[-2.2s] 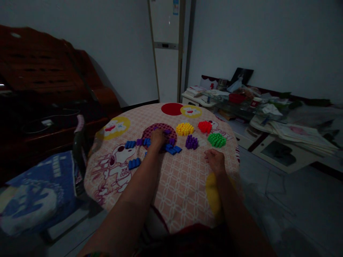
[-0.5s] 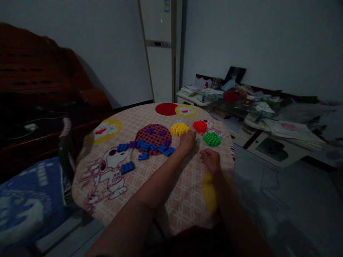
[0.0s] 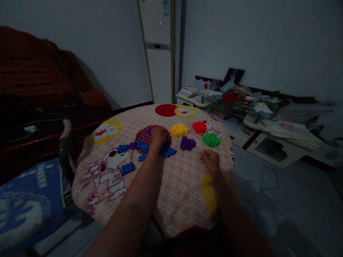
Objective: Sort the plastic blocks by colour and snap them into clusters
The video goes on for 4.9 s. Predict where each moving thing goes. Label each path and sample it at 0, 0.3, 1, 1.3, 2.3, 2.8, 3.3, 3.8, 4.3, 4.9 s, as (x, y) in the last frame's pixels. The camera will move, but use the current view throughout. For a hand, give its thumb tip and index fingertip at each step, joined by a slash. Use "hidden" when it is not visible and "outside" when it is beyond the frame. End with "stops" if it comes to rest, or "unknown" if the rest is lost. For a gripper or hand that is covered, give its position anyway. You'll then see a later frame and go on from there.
purple plastic block: (164, 133) (163, 134) (188, 130) (193, 135) hidden hidden hidden hidden hidden hidden
purple plastic block: (150, 131) (150, 131) (150, 131) (150, 131) (150, 131) (159, 134) (169, 136) (179, 139) (176, 141) (180, 141)
left hand: (164, 133)/(164, 128) (164, 137)/(163, 133) (185, 130)/(190, 128) (189, 135)/(193, 135) (195, 144)/(194, 143) (164, 125)/(161, 119) (158, 136)/(159, 137) (179, 137)/(179, 138) (173, 145)/(176, 145) (178, 146)/(179, 140)

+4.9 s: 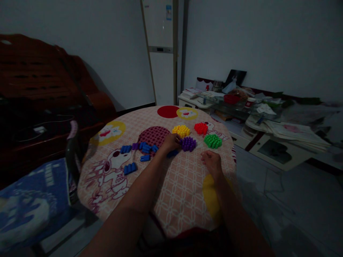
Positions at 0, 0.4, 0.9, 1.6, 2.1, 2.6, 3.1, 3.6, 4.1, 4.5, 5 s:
purple plastic block: (168, 144) (168, 144) (168, 144) (173, 142) (179, 145) (182, 147) (182, 147) (182, 148) (182, 148) (182, 148) hidden
purple plastic block: (136, 146) (136, 146) (136, 146) (136, 146) (136, 146) (136, 146) (136, 146) (136, 146) (136, 146) (166, 133) (184, 144)
left hand: (179, 147)/(180, 141) (181, 147)/(182, 141) (160, 139)/(161, 137) (173, 143)/(174, 141) (179, 148)/(179, 144) (181, 150)/(179, 146) (179, 150)/(179, 142) (168, 140)/(170, 139) (139, 146)/(138, 145) (164, 136)/(167, 130) (182, 148)/(187, 145)

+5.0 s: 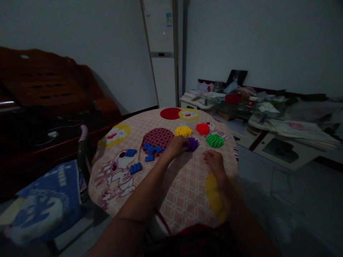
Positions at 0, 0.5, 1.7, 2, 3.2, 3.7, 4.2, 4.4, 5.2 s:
blue plastic block: (150, 151) (150, 151) (153, 149) (154, 149) (204, 159) (209, 157) stops
blue plastic block: (168, 150) (168, 150) (168, 150) (168, 150) (168, 150) (169, 150) (169, 151) (173, 150) (197, 151)
left hand: (185, 148)/(189, 145) (189, 149)/(192, 150) (157, 144)/(156, 142) (154, 153)/(154, 149) (201, 163)/(205, 159) (185, 143)/(186, 143) (170, 150)/(165, 153) (172, 147)/(166, 150) (200, 156)/(199, 153)
right hand: (204, 153)/(203, 157) (204, 153)/(204, 157) (204, 157)/(203, 160) (204, 158)/(202, 161) (207, 159)/(206, 158) (209, 159)/(210, 160) stops

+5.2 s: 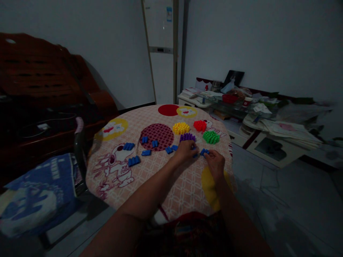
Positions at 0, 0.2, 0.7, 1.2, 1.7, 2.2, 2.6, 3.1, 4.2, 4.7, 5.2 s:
blue plastic block: (193, 146) (200, 153) stops
blue plastic block: (129, 146) (129, 146) (129, 146) (129, 146) (129, 146) (146, 141) (159, 136) (194, 154) hidden (196, 157) (196, 157)
blue plastic block: (144, 140) (144, 140) (144, 140) (144, 140) (144, 140) (148, 140) (153, 141) (160, 142) stops
left hand: (197, 151)/(196, 149) (203, 161)/(202, 151) (204, 161)/(202, 153) (200, 154)/(197, 145) (142, 136)/(140, 132) (146, 144)/(145, 140) (164, 141)/(164, 139) (192, 157)/(195, 150) (198, 154)/(200, 152) (180, 138)/(180, 137) (169, 152)/(168, 151)
right hand: (205, 153)/(205, 153) (208, 151)/(206, 155) (208, 151)/(208, 159) (209, 151)/(207, 157) (209, 151)/(206, 157) unknown

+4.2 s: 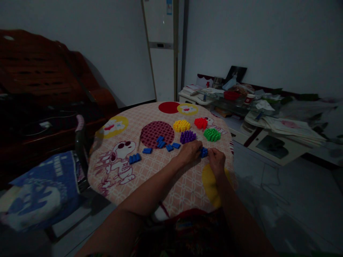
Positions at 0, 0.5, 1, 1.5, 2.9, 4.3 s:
blue plastic block: (169, 148) (170, 147) (170, 146) (193, 144) (196, 151) hidden
left hand: (199, 152)/(201, 150) (181, 136)/(180, 135) (170, 149)/(169, 148) (190, 144)/(192, 142) unknown

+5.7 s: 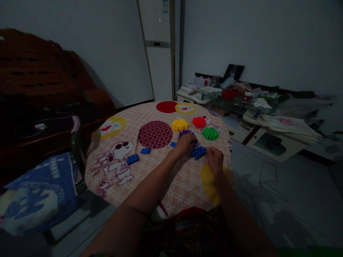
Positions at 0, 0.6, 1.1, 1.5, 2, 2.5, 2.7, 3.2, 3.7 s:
blue plastic block: (174, 144) (174, 144) (174, 144) (178, 144) (192, 147) (193, 149) (193, 149) (193, 149) hidden
blue plastic block: (145, 151) (145, 151) (145, 151) (145, 151) (145, 151) (145, 151) (147, 150) (151, 147) (207, 152)
left hand: (194, 144)/(198, 143) (197, 142)/(201, 141) (170, 138)/(172, 138) (177, 143)/(178, 142) (192, 146)/(194, 145) (185, 142)/(188, 142) (162, 137)/(163, 136) (149, 149)/(149, 147) (206, 154)/(208, 153)

